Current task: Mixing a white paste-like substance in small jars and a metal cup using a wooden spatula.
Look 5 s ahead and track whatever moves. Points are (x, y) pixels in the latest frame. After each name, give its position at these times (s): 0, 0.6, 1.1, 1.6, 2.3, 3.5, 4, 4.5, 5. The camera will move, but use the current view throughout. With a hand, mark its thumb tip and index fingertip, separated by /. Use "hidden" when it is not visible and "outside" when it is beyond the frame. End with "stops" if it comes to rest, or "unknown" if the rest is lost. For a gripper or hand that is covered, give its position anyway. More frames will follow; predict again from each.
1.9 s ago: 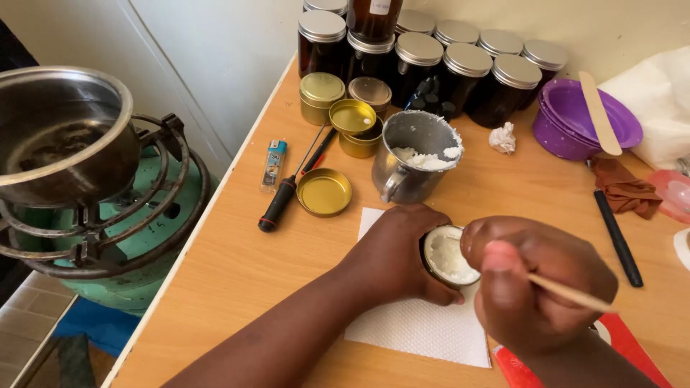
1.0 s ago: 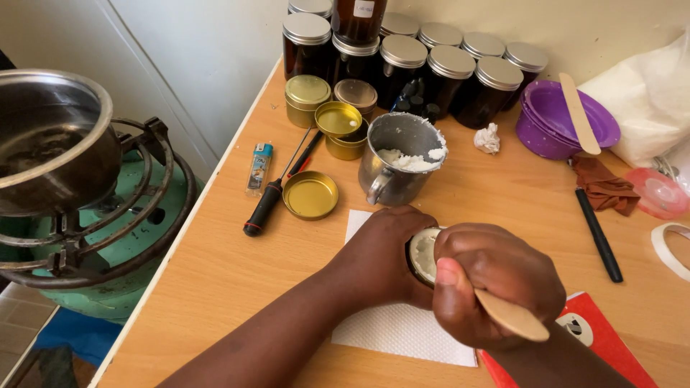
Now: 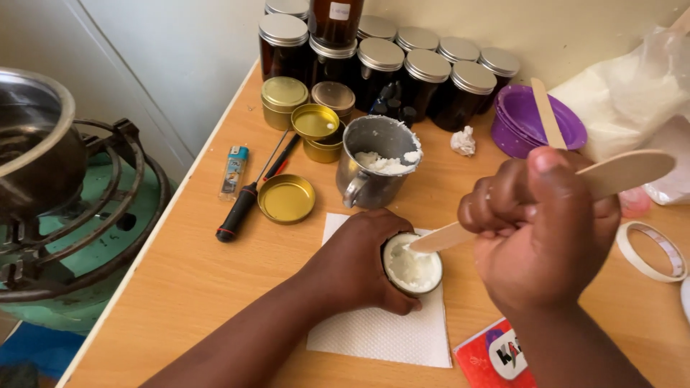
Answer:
wooden spatula: (544, 200) (482, 288) (493, 227) (484, 206) (519, 208) (477, 238) (485, 215) (491, 208) (524, 201)
left hand: (413, 312)/(414, 242) (409, 313)/(412, 248) (403, 306)/(409, 238) (403, 306)/(407, 235) (415, 324)/(412, 235) (407, 310)/(419, 241) (407, 312)/(416, 237) (407, 309)/(418, 235) (416, 328)/(411, 227)
right hand: (539, 162)/(545, 214) (439, 244)/(451, 287) (453, 199)/(464, 251) (473, 167)/(477, 211) (503, 170)/(511, 223) (440, 216)/(450, 259) (452, 189)/(458, 235) (495, 163)/(481, 209) (513, 167)/(513, 214)

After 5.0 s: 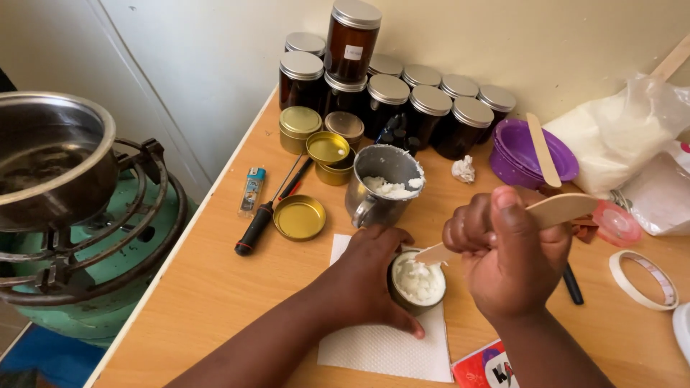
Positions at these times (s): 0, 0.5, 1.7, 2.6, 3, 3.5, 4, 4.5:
wooden spatula: (512, 225) (466, 302) (477, 232) (499, 235) (480, 282) (484, 236) (486, 221) (511, 220)
left hand: (417, 342)/(413, 246) (408, 327)/(416, 276) (411, 330)/(416, 256) (417, 336)/(414, 241) (409, 327)/(414, 275) (409, 328)/(411, 248) (418, 331)/(414, 259) (416, 332)/(417, 242)
right hand: (502, 196)/(504, 236) (428, 272)/(443, 305) (482, 193)/(475, 237) (488, 208)/(495, 242) (450, 263)/(464, 286) (484, 205)/(476, 247) (506, 175)/(495, 219) (514, 182)/(513, 226)

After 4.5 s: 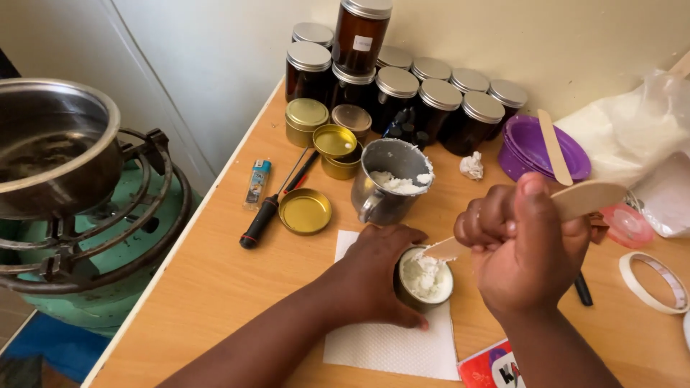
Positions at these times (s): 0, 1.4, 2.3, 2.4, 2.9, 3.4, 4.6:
wooden spatula: (526, 220) (500, 231) (474, 283) (486, 257) (498, 223) (510, 259) (498, 219)
left hand: (421, 332)/(425, 240) (429, 338)/(415, 260) (411, 322)/(417, 280) (410, 328)/(418, 275) (418, 343)/(419, 257) (413, 327)/(420, 263) (412, 346)/(416, 250)
right hand: (531, 181)/(527, 226) (483, 206)/(479, 252) (442, 260)/(460, 295) (464, 238)/(454, 272) (512, 180)/(505, 228) (488, 237)/(486, 273) (512, 176)/(506, 219)

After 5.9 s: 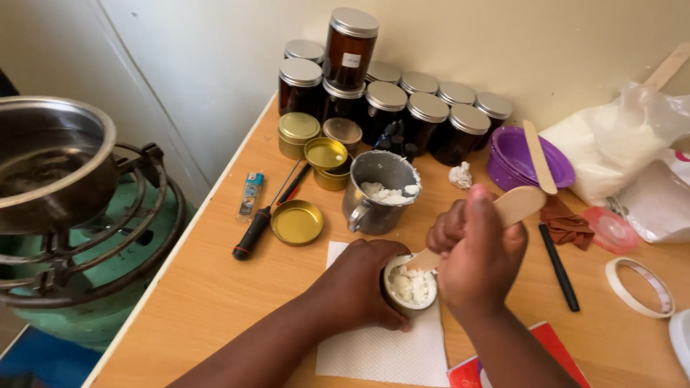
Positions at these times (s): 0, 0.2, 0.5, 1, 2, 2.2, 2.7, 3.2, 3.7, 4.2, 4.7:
wooden spatula: (478, 230) (482, 225) (481, 224) (487, 228) (492, 195) (484, 203) (470, 212) (489, 202) (504, 199) (491, 185) (468, 180)
small gold tin of white paste: (410, 286) (409, 285) (410, 285) (419, 286) (392, 242) (389, 240) (387, 235) (387, 232) (400, 243) (423, 304) (418, 310)
left hand: (403, 334)/(406, 277) (402, 335)/(403, 277) (400, 336)/(409, 255) (418, 330)/(414, 269) (391, 274)/(384, 205) (390, 273)/(380, 203) (390, 268)/(377, 205) (404, 260)/(377, 202) (426, 267)/(405, 226) (420, 341)/(419, 279) (379, 219)/(350, 207)
right hand: (479, 196)/(470, 241) (497, 178)/(493, 215) (496, 177)/(489, 222) (482, 201)/(477, 236) (519, 156)/(501, 178) (501, 174)/(497, 184) (483, 196)/(484, 196) (507, 183)/(508, 185) (530, 177)/(536, 179) (520, 173)/(513, 178) (492, 166)/(474, 174)

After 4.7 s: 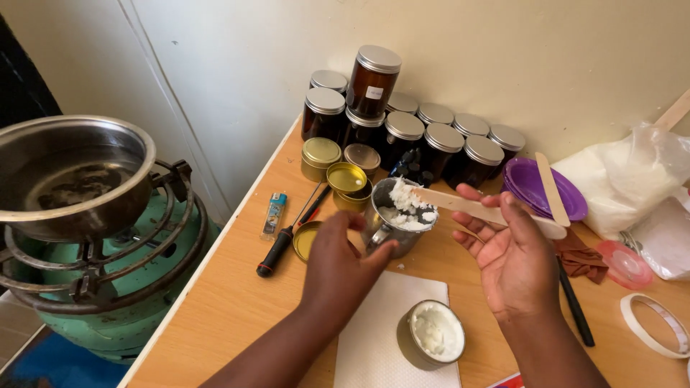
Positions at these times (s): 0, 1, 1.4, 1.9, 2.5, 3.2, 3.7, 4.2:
wooden spatula: (483, 211) (456, 211) (456, 211) (456, 211) (456, 211) (456, 211) (459, 209) (478, 210)
metal cup with handle: (398, 217) (391, 210) (392, 210) (389, 211) (389, 210) (386, 210) (389, 209) (384, 212)
left hand: (394, 244)/(367, 231) (378, 230)/(374, 248) (378, 230)/(374, 245) (378, 231)/(370, 249) (379, 230)/(372, 248) (378, 231)/(374, 246) (380, 231)/(374, 248) (398, 240)/(367, 250)
right hand: (506, 199)/(488, 205) (430, 276)/(378, 263) (409, 278)/(391, 286) (416, 274)/(402, 277) (434, 227)/(420, 221) (440, 208)/(435, 193) (473, 214)/(467, 199) (512, 202)/(484, 200)

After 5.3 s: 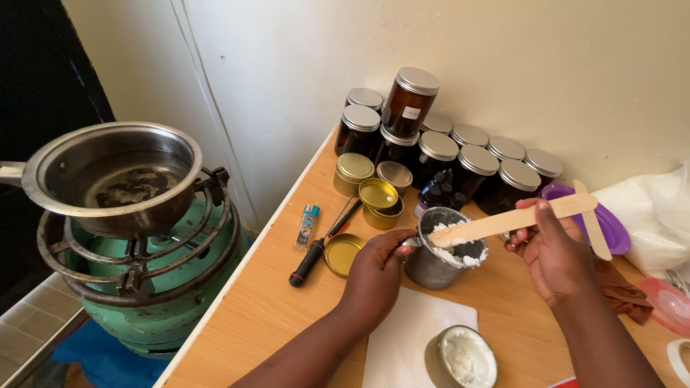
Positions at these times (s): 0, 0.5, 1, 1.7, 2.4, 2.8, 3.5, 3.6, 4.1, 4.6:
wooden spatula: (513, 220) (575, 215) (529, 222) (517, 221) (515, 218) (532, 230) (527, 247) (523, 247) (537, 247) (565, 245)
left hand: (403, 248)/(417, 233) (403, 248)/(418, 232) (405, 247)/(417, 231) (403, 248)/(418, 232) (430, 276)/(394, 211) (478, 305)/(425, 227) (472, 290)/(420, 208) (471, 289)/(416, 207) (470, 284)/(418, 211) (467, 283)/(420, 225)
right hand: (542, 202)/(521, 207) (609, 199)/(582, 203) (557, 203)/(537, 207) (550, 207)/(531, 209) (544, 199)/(519, 204) (559, 213)/(536, 216) (533, 237)/(520, 237) (529, 238)/(512, 237) (531, 239)/(518, 242) (565, 234)/(553, 240)

